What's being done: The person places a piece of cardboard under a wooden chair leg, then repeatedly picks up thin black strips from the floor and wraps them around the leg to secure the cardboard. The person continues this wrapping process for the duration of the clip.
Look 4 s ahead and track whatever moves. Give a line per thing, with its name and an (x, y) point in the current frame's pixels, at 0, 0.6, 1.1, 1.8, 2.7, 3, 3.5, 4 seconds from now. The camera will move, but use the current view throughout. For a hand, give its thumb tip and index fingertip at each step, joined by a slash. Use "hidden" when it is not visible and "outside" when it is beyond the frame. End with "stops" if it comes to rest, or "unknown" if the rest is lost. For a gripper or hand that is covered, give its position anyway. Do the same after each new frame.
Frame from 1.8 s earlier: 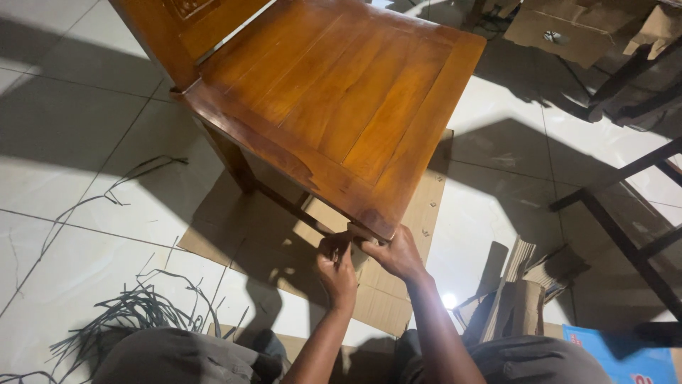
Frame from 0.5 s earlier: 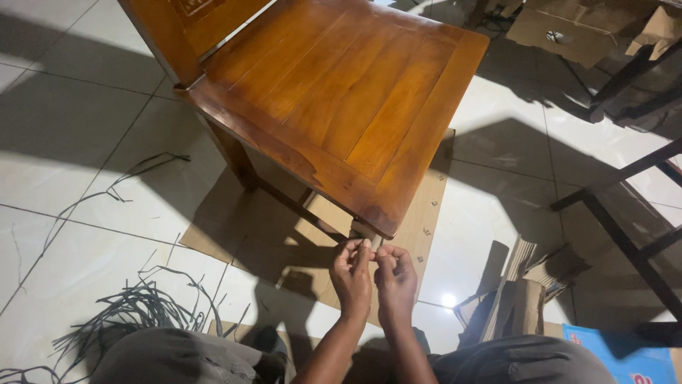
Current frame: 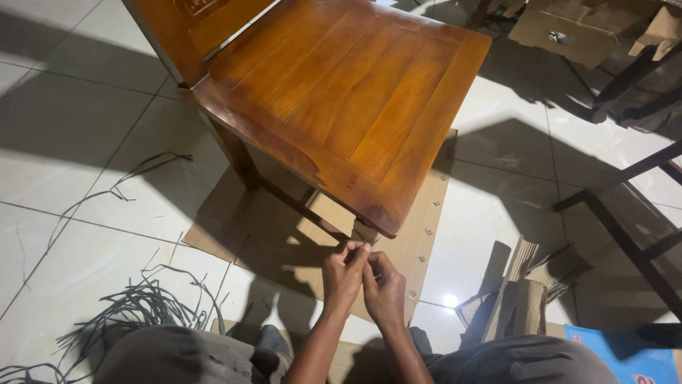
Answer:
left hand: (367, 250)/(369, 253) (368, 255)/(370, 258) (368, 260)/(372, 254) (365, 255)/(365, 251) (353, 237)/(364, 242) (366, 240)/(367, 238) (367, 246)/(369, 239) (366, 255)/(365, 249)
right hand: (362, 264)/(358, 264) (378, 251)/(375, 249) (369, 244)/(368, 250) (378, 257)/(374, 251) (370, 250)/(372, 249) (371, 249)/(373, 247) (374, 254)/(369, 249) (379, 258)/(382, 245)

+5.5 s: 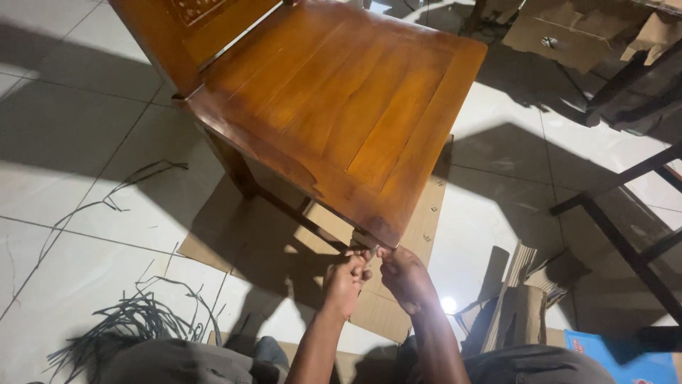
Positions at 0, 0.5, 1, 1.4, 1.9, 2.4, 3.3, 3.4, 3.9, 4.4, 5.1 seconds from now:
thin black strip: (371, 250) (371, 245) (360, 237) (364, 243) stops
left hand: (363, 262)/(364, 255) (361, 262)/(368, 255) (356, 254)/(356, 252) (354, 251)/(361, 252) (365, 251)/(364, 246) (367, 249)/(368, 246) (366, 244)/(364, 243) (366, 245)/(365, 243) (364, 248)/(364, 247) (358, 253)/(360, 250) (366, 245)/(366, 243)
right hand: (388, 254)/(383, 253) (383, 253)/(378, 248) (365, 251)/(364, 244) (370, 248)/(367, 244) (372, 256)/(371, 248) (372, 253)/(372, 246) (372, 251)/(376, 248) (371, 251)/(373, 247) stops

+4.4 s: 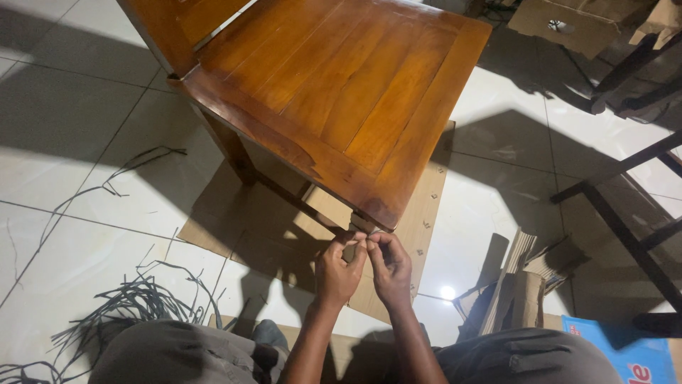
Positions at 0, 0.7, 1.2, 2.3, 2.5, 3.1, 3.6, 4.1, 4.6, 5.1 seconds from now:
left hand: (358, 249)/(360, 246) (367, 241)/(367, 239) (362, 237)/(358, 230) (294, 257)/(293, 251) (260, 278)/(260, 273) (213, 340)/(206, 338) (208, 342)/(198, 348) (191, 334)/(201, 335) (170, 325)/(170, 323) (186, 349)/(172, 346)
right hand: (370, 245)/(368, 239) (369, 246)/(369, 241) (379, 247)/(380, 245) (313, 282)/(312, 285) (281, 295)/(280, 299) (239, 324)/(240, 326) (235, 328)/(237, 328) (238, 327)/(238, 327) (238, 320)/(236, 320) (237, 322)/(238, 324)

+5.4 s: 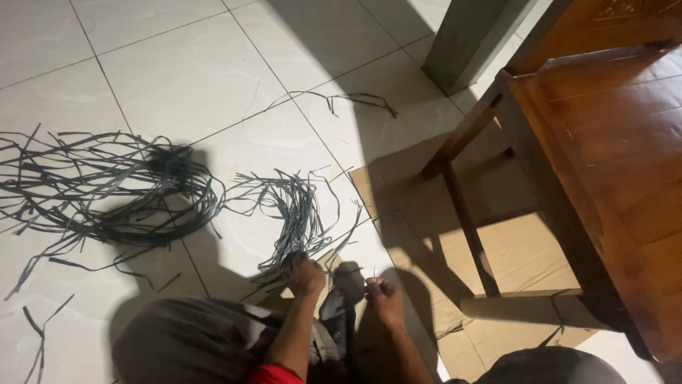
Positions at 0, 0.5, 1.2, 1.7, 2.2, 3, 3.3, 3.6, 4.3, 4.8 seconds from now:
thin black strip: hidden (326, 237) (376, 256) (430, 301) (514, 328) (533, 299) (520, 296) (521, 303) (525, 319) (517, 330)
left hand: (316, 262)/(306, 261) (324, 239)/(322, 234) (376, 259)/(377, 256) (427, 305)/(427, 307) (483, 318)/(486, 316) (533, 272)/(526, 263) (517, 283)/(510, 282) (499, 284)/(491, 281) (505, 300)/(497, 301) (522, 319)/(517, 318)
right hand: (371, 281)/(367, 283) (372, 279)/(369, 281) (394, 268)/(386, 262) (454, 286)/(447, 279) (522, 359)/(513, 352) (558, 322)/(554, 319) (551, 314)/(547, 318) (563, 320)/(555, 322) (568, 337)/(554, 337) (535, 337)/(528, 335)

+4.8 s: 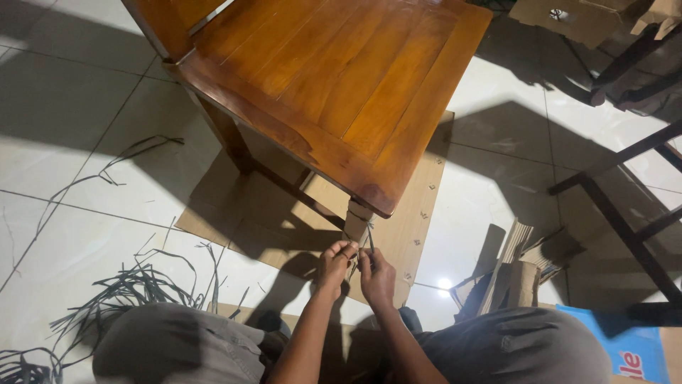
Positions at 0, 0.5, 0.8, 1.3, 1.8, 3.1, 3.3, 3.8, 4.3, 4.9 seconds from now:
right hand: (363, 255)/(359, 257) (356, 262)/(355, 267) (354, 264)/(357, 267) (363, 262)/(360, 273) (369, 262)/(369, 267) (358, 257)/(356, 251) (358, 255)/(357, 251) (360, 252)/(359, 251) stops

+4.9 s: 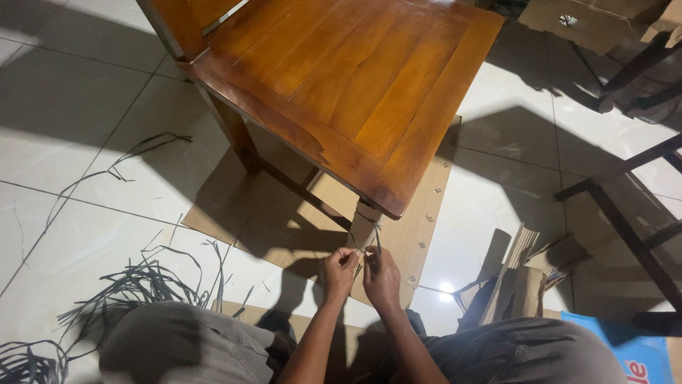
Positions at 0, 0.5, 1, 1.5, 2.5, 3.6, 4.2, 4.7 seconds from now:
right hand: (366, 263)/(366, 251) (382, 244)/(385, 246) (376, 255)/(376, 252) (374, 258)/(368, 257) (377, 249)/(372, 251) (381, 253)/(376, 247) (371, 254)/(367, 244) (365, 254)/(366, 247)

